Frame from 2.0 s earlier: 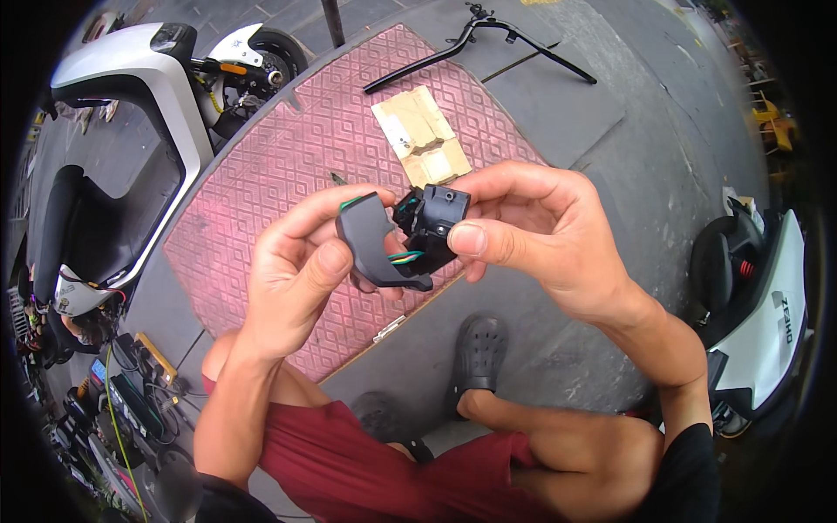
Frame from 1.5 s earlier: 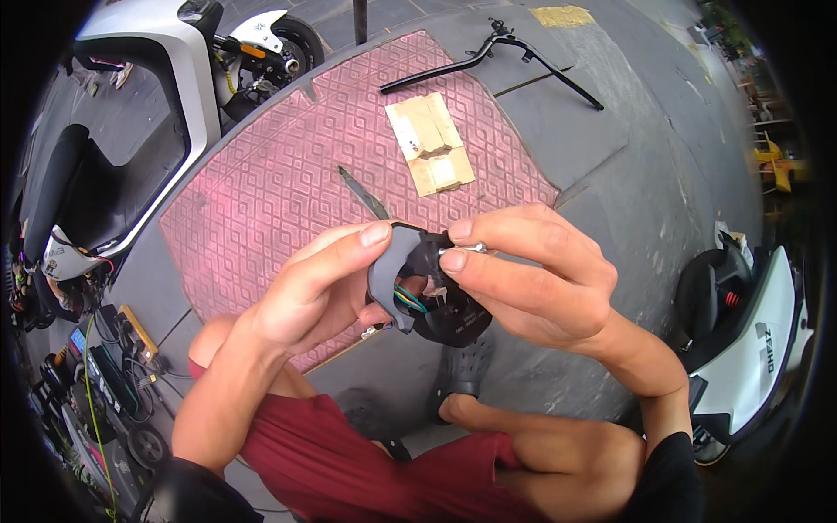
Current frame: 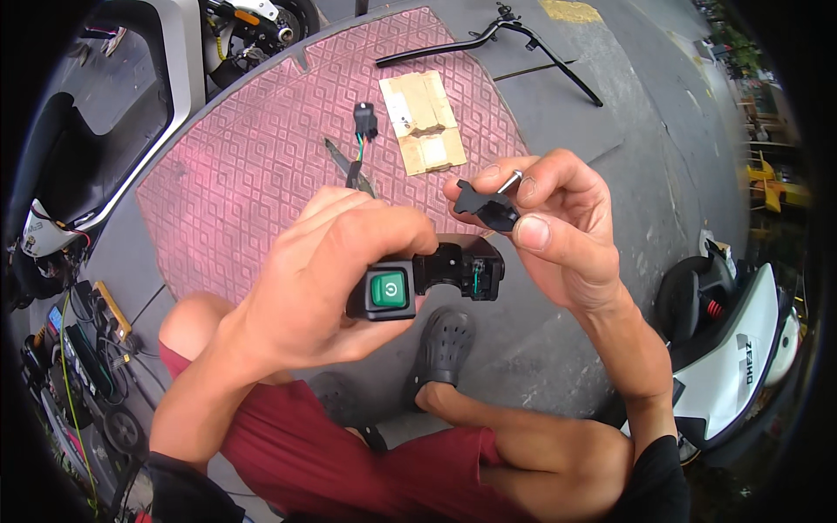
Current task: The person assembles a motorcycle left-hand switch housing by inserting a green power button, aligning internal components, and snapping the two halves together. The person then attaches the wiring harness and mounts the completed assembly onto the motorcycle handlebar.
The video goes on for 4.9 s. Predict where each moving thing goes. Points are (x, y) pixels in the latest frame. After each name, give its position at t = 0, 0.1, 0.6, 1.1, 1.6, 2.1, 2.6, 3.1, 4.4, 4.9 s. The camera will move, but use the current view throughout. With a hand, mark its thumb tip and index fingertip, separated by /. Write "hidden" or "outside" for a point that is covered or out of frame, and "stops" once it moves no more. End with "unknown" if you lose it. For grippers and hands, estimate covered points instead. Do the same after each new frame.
black handlebar switch housing with green button and cable: (425, 275) (418, 259) (426, 259) (413, 264) (417, 260) (406, 253) (400, 253) (376, 236) (394, 216) (386, 232)
small black plastic clamp piece with screw: (487, 205) (489, 199) (426, 257) (417, 246) (396, 242) (393, 242) (373, 245) (406, 234) (410, 220) (385, 234)
left hand: (414, 292)/(427, 235) (428, 300)/(420, 213) (389, 198)/(433, 201) (349, 177)/(414, 204) (350, 177)/(416, 204) (408, 296)/(406, 199) (383, 294)/(389, 183) (419, 295)/(385, 183) (420, 283)/(404, 139) (375, 327)/(368, 176)
right hand: (523, 234)/(526, 199) (522, 247)/(529, 203) (433, 287)/(455, 253) (431, 258)/(451, 232) (425, 256)/(437, 246) (431, 258)/(452, 254) (425, 270)/(428, 231) (434, 236)/(429, 212) (414, 228)/(416, 217) (406, 246)/(420, 235)

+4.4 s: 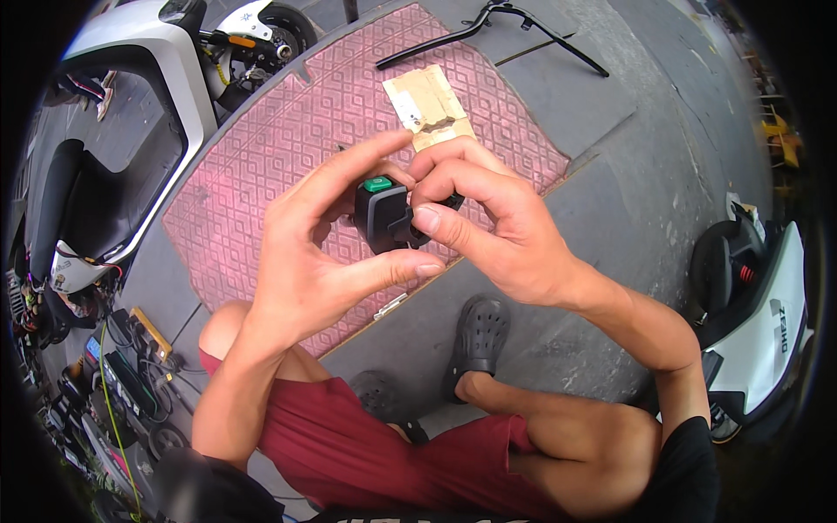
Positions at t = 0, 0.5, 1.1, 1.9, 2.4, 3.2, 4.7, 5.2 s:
black handlebar switch housing with green button and cable: (399, 214) (391, 230) (398, 248) (373, 226) (368, 224) (377, 218) (366, 193) (387, 194)
small black plastic clamp piece with screw: (416, 216) (389, 233) (404, 229) (405, 204) (377, 204) (386, 204) (342, 166) (361, 170)
left hand: (432, 275)/(398, 140) (392, 321)/(366, 181) (315, 242)/(360, 149) (378, 244)/(364, 162) (355, 197)/(371, 164) (363, 191)/(375, 158) (303, 148)/(342, 127) (344, 169)/(336, 126)
right hand: (419, 224)/(422, 212) (411, 242)/(423, 230) (444, 232)/(455, 234) (422, 226)/(444, 215) (403, 224)/(416, 208) (413, 222)/(418, 202) (428, 166)/(388, 181) (415, 228)/(421, 165)

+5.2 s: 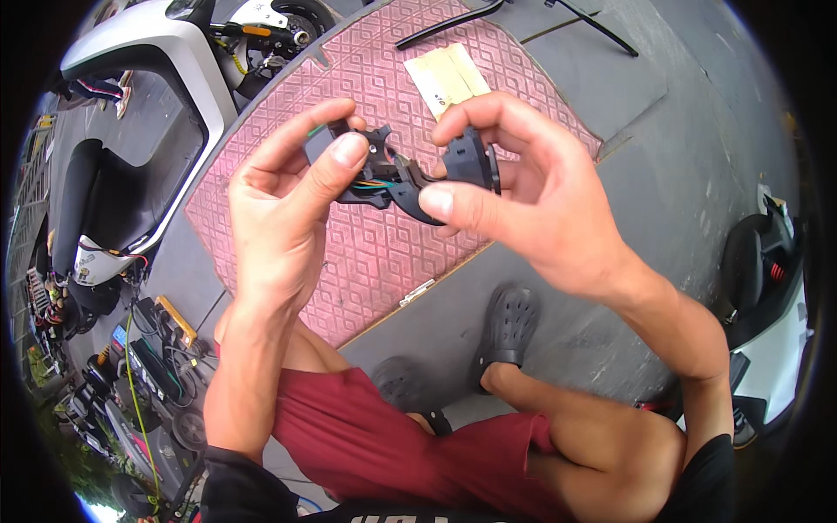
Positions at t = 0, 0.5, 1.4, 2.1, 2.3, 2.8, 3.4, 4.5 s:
black handlebar switch housing with green button and cable: (403, 177) (412, 198) (417, 211) (410, 219) (407, 223) (406, 221) (396, 221) (408, 211)
small black plastic clamp piece with screw: (375, 150) (393, 176) hidden hidden (391, 206) (383, 217) (398, 204) (392, 212)
left hand: (355, 150)/(347, 105) (377, 178)/(360, 133) (424, 189)/(418, 116) (368, 180)/(394, 124) (363, 179)/(390, 140) (343, 170)/(356, 139) (331, 171)/(348, 142) (320, 156)/(349, 118)
right hand: (434, 214)/(440, 143) (450, 203)/(424, 142) (431, 171)/(419, 166) (406, 244)/(405, 186) (401, 242)/(400, 191) (401, 246)/(408, 221) (406, 216)/(409, 203) (405, 239)/(402, 189)

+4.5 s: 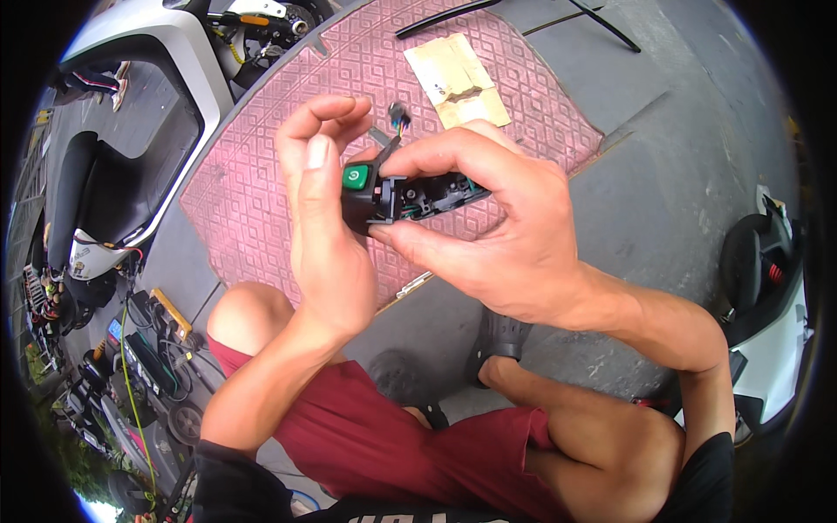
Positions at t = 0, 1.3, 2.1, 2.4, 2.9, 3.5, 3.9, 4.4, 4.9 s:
black handlebar switch housing with green button and cable: (405, 199) (456, 182) (446, 171) (421, 179) (427, 190) (420, 169) (372, 194) (431, 182) (454, 188)
small black plastic clamp piece with screw: (388, 200) (441, 154) (420, 166) (426, 178) (446, 182) (427, 163) (416, 170) (402, 179) (419, 165)
left hand: (315, 141)/(345, 103) (452, 249)/(391, 137) (414, 194)/(424, 116) (426, 229)/(427, 132) (431, 246)/(440, 146) (393, 215)/(409, 159) (379, 241)/(391, 125) (396, 201)/(401, 125) (427, 203)/(392, 129)
right hand: (402, 228)/(399, 175) (465, 218)/(487, 246) (464, 195)/(428, 127) (479, 196)/(448, 146) (492, 209)/(463, 152) (470, 198)/(458, 141) (451, 211)/(434, 162) (481, 206)/(441, 150) (471, 212)/(477, 129)

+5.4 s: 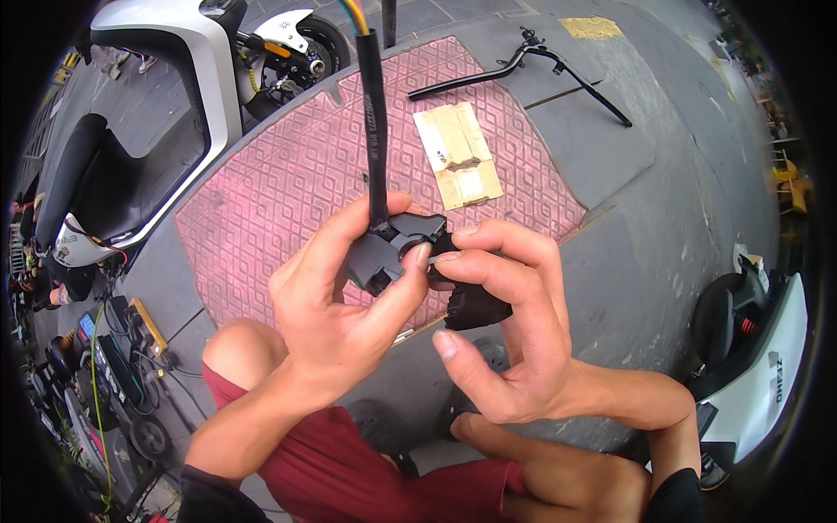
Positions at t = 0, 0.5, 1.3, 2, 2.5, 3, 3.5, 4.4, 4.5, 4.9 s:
black handlebar switch housing with green button and cable: (425, 264) (439, 282) (437, 317) (463, 335) (445, 280) (448, 278) (455, 286) (447, 292) (442, 295) (439, 274)
small black plastic clamp piece with screw: (418, 231) (424, 245) (423, 280) (448, 299) (406, 250) (413, 256) (430, 273) (415, 275) (419, 275) hidden
left hand: (419, 256)/(390, 196) (426, 272)/(409, 204) (422, 315)/(418, 220) (402, 327)/(453, 258) (398, 274)/(430, 236) (394, 275)/(421, 225) (438, 327)/(413, 232) (417, 310)/(388, 254) (419, 307)/(394, 256) (417, 307)/(419, 223)
right hand: (452, 329)/(451, 261) (455, 353)/(465, 267) (447, 275)/(454, 281) (456, 314)/(475, 284) (522, 311)/(489, 216) (483, 338)/(508, 223) (520, 335)/(546, 330) (490, 304)/(474, 248) (491, 306)/(465, 242) (451, 333)/(448, 251)

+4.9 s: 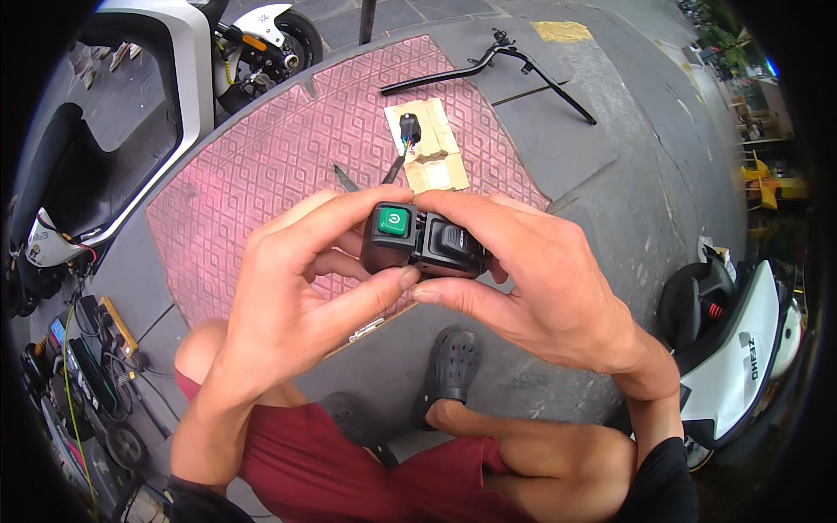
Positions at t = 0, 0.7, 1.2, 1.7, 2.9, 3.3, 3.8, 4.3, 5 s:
black handlebar switch housing with green button and cable: (421, 241) (415, 231) (406, 250) (389, 252) (425, 270) (426, 272) (435, 274) (440, 291) (430, 281)
small black plastic clamp piece with screw: hidden hidden hidden hidden (404, 232) (399, 235) (410, 239) (416, 257) (402, 250)
left hand: (400, 274)/(402, 194) (394, 274)/(394, 203) (371, 263)/(392, 207) (379, 289)/(385, 214) (375, 274)/(417, 241) (381, 283)/(408, 252) (389, 293)/(420, 259) (393, 305)/(423, 275) (392, 304)/(416, 269)
right hand: (434, 297)/(431, 216) (420, 282)/(423, 207) (426, 275)/(415, 218) (431, 271)/(410, 211) (450, 279)/(451, 270) (448, 283)/(447, 275) (458, 290)/(466, 287) (458, 290)/(480, 287) (455, 293)/(454, 293)

